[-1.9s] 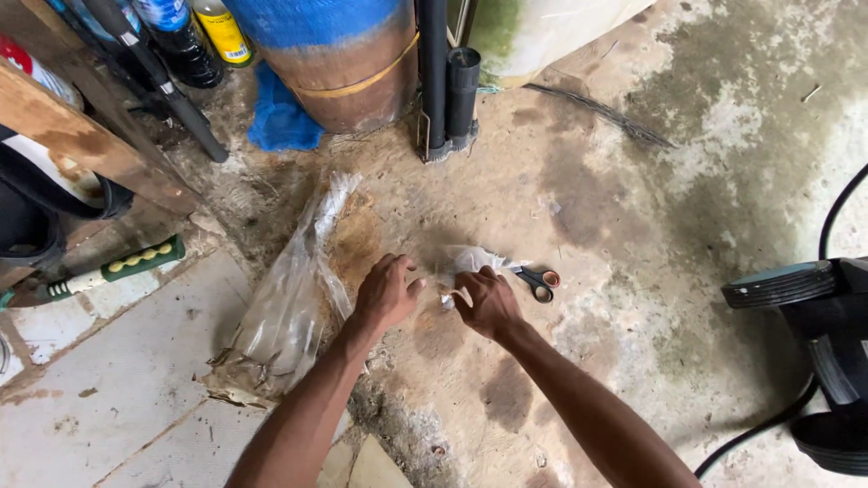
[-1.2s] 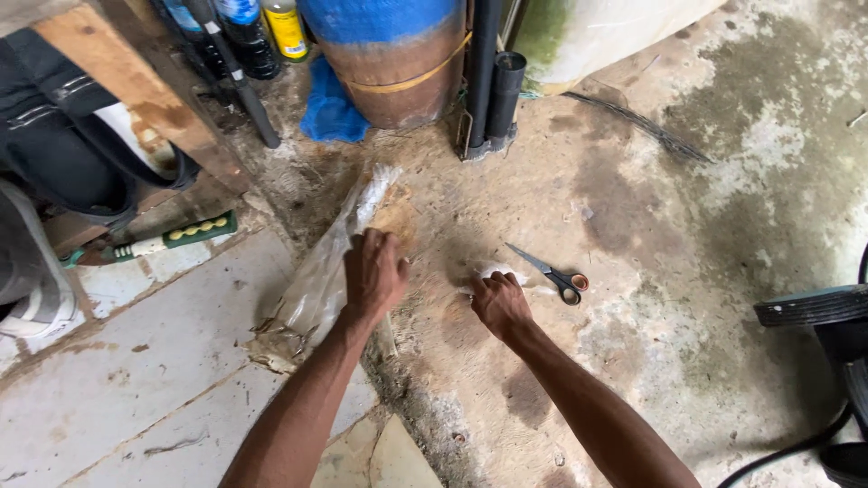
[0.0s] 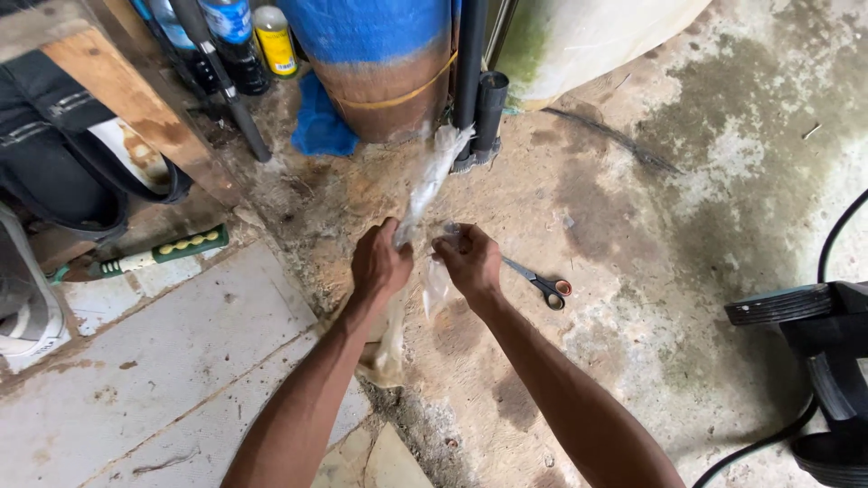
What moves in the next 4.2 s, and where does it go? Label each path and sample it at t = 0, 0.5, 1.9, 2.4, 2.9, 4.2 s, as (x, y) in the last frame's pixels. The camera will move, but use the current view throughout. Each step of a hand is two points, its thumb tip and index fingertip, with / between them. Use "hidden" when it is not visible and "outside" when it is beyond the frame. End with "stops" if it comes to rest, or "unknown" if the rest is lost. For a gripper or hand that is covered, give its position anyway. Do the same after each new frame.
large dirty clear plastic bag: (400, 258) (438, 194) (452, 198) (414, 186) (403, 172) (422, 156)
left hand: (410, 249)/(404, 238) (451, 236)/(437, 196) (433, 154)/(422, 96) (389, 114)/(366, 87) (365, 130)/(357, 102) (411, 167)/(386, 149)
right hand: (436, 243)/(444, 231) (435, 194)/(453, 183) (479, 184)/(476, 132) (388, 240)/(418, 109) (386, 207)/(393, 118) (456, 233)/(456, 168)

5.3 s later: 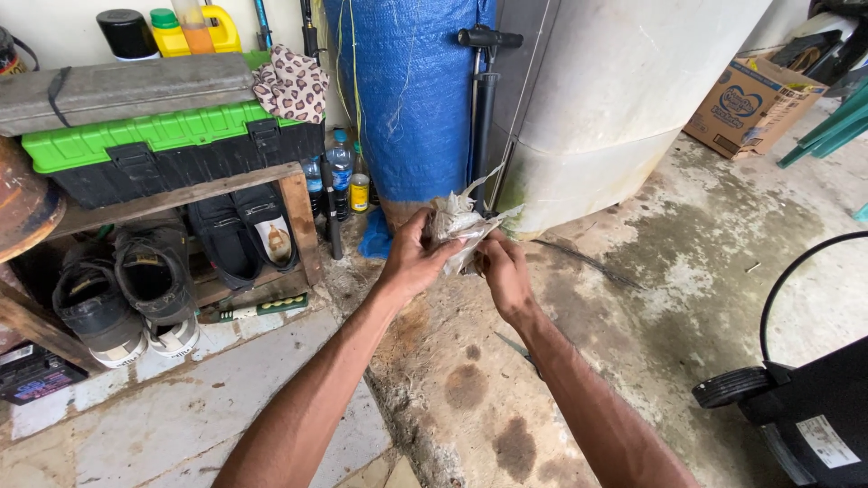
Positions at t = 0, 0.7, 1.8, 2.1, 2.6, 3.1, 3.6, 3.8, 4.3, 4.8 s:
large dirty clear plastic bag: (461, 228) (467, 226) (569, 135) (690, 26) outside outside outside outside outside outside
left hand: (461, 245)/(449, 220) (461, 247)/(442, 208) (545, 155)/(539, 153) (623, 93)/(592, 88) outside outside outside outside outside outside
right hand: (481, 244)/(475, 253) (454, 221)/(472, 226) (580, 131)/(576, 141) outside outside outside outside outside outside outside

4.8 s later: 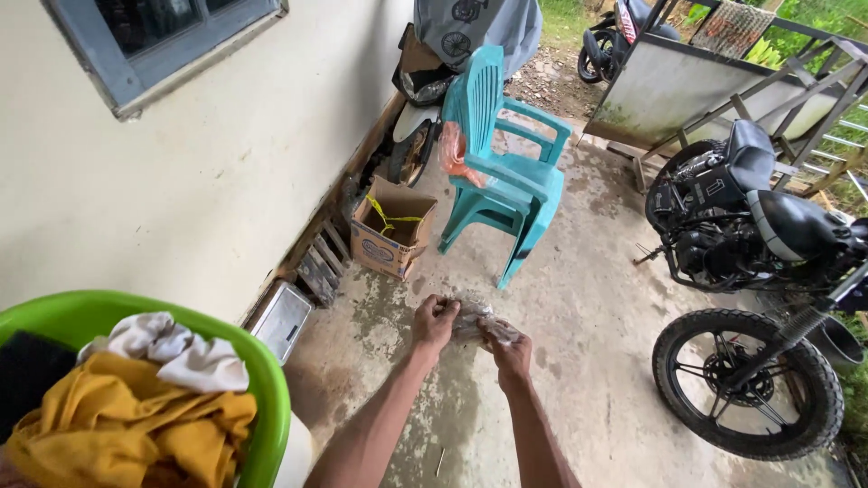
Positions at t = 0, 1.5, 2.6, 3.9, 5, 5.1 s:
large dirty clear plastic bag: (473, 319) (409, 187) (378, 190) hidden hidden hidden
left hand: (459, 303)/(456, 306) (399, 190)/(390, 193) (390, 204)/(380, 205) (318, 179)/(319, 187) (316, 224)/(282, 241) (329, 242)/(297, 260)
right hand: (476, 321)/(483, 326) (418, 196)/(423, 197) (398, 194)/(401, 191) (335, 172)/(333, 168) (305, 199)/(281, 192) (315, 211)/(289, 205)

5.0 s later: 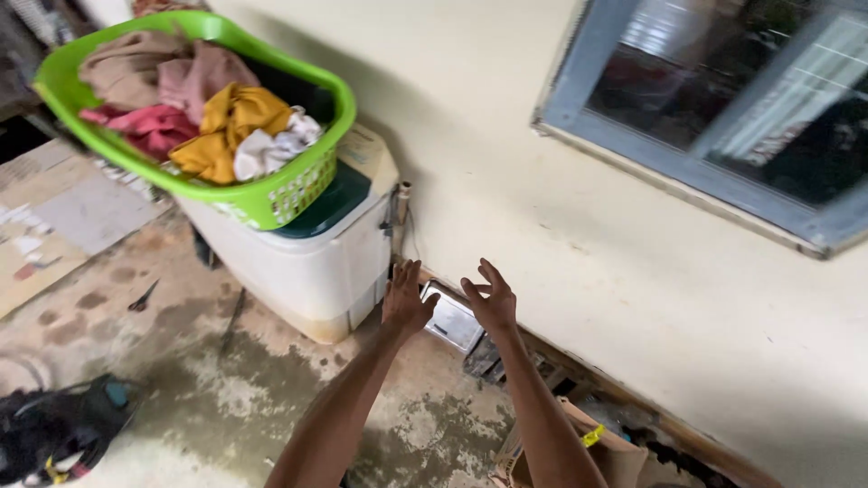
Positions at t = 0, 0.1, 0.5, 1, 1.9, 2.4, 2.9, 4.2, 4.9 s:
left hand: (439, 296)/(419, 262) (418, 310)/(398, 276) (322, 364)/(298, 336) (134, 458)/(108, 433) outside outside outside outside outside
right hand: (463, 281)/(483, 260) (445, 290)/(463, 267) (352, 333)/(364, 301) (185, 412)/(195, 371) outside outside outside outside outside

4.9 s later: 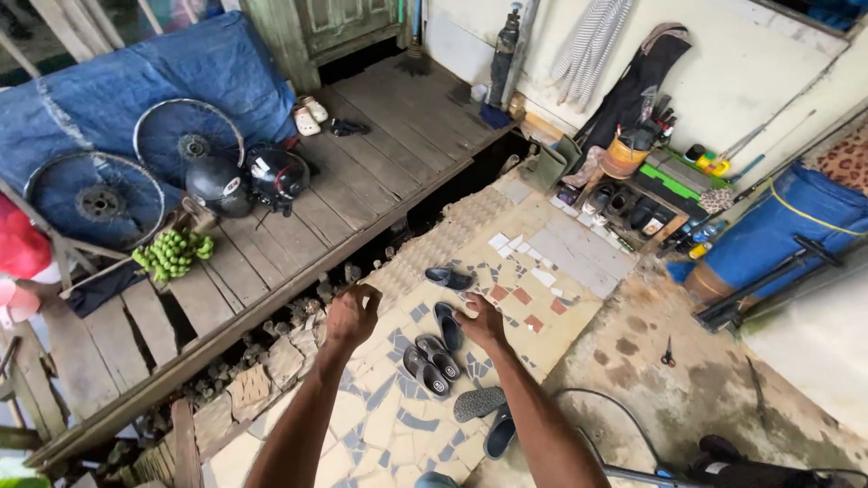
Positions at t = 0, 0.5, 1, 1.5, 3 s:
left hand: (379, 300)/(378, 298) (379, 230)/(379, 225) (406, 186)/(406, 185) (450, 179)/(448, 180) (443, 311)/(443, 304)
right hand: (454, 312)/(466, 293) (436, 255)/(456, 252) (448, 220)/(466, 221) (479, 226)/(498, 234) (466, 337)/(479, 336)

